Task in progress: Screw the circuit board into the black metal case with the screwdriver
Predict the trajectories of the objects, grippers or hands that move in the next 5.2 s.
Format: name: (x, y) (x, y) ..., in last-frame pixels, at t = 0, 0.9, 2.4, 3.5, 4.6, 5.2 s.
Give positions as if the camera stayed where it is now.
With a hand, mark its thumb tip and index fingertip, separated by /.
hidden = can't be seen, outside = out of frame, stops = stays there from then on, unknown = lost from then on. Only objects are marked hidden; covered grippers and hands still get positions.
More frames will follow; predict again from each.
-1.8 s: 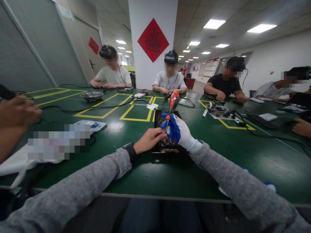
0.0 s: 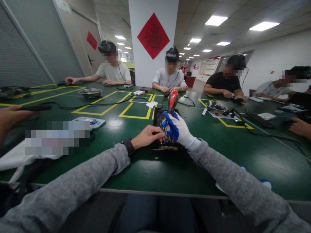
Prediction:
left hand: (166, 135)/(165, 140) (165, 133)/(167, 137) (165, 136)/(165, 138) (165, 141)/(163, 138) (165, 139)/(162, 139) (164, 138)/(164, 140)
right hand: (170, 113)/(165, 114) (175, 110)/(164, 111) (172, 112)/(165, 112) (170, 113)/(164, 112) stops

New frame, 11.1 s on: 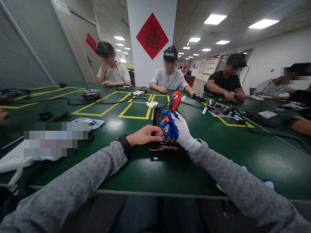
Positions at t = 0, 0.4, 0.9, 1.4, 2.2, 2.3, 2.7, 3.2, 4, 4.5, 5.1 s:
red and black screwdriver: (170, 114) (170, 114) (170, 113) (170, 113) (179, 115) (178, 115) (176, 115) (178, 115) (181, 114) (183, 99) (184, 113)
left hand: (163, 141)/(161, 140) (163, 142)/(162, 139) (163, 140)/(163, 141) (163, 139)/(163, 140) (157, 127)/(155, 129) (157, 128)/(155, 129) (157, 128)/(155, 129) (157, 128)/(155, 130) (160, 131)/(157, 129) (158, 130)/(157, 129) (160, 131)/(162, 128)
right hand: (172, 114)/(165, 113) (173, 112)/(167, 113) (173, 112)/(166, 113) (174, 112)/(167, 112) (175, 112)/(173, 114) (174, 112)/(172, 114) (170, 114)/(169, 116) (172, 113)/(171, 116) (179, 111)/(175, 112) (178, 97)/(178, 103) (174, 117)/(180, 121)

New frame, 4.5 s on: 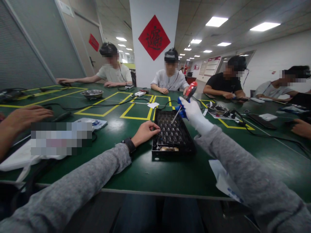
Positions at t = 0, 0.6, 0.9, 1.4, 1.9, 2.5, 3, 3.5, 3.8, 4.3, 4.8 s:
red and black screwdriver: (185, 101) (186, 114) (186, 122) stops
right hand: (179, 99)/(179, 105) (175, 119)/(181, 122) (163, 128)/(169, 132) (166, 128)/(166, 131) (166, 128)/(167, 127) (167, 129)/(167, 128) (173, 139)/(179, 138) (175, 144)/(178, 143) (174, 143)/(175, 141) (173, 141)/(175, 139) (185, 122)/(190, 123)

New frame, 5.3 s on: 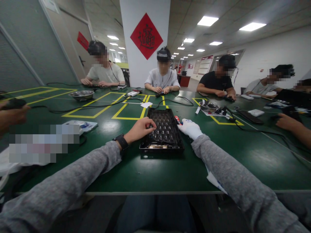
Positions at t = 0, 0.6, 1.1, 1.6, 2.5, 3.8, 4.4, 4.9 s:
red and black screwdriver: (178, 121) (178, 112) (175, 112) (170, 113) stops
left hand: (155, 130)/(155, 129) (162, 128)/(165, 140) (168, 134)/(166, 135) stops
right hand: (177, 124)/(183, 124) (183, 107)/(175, 113) (178, 111)/(175, 114) (174, 112)/(168, 111) stops

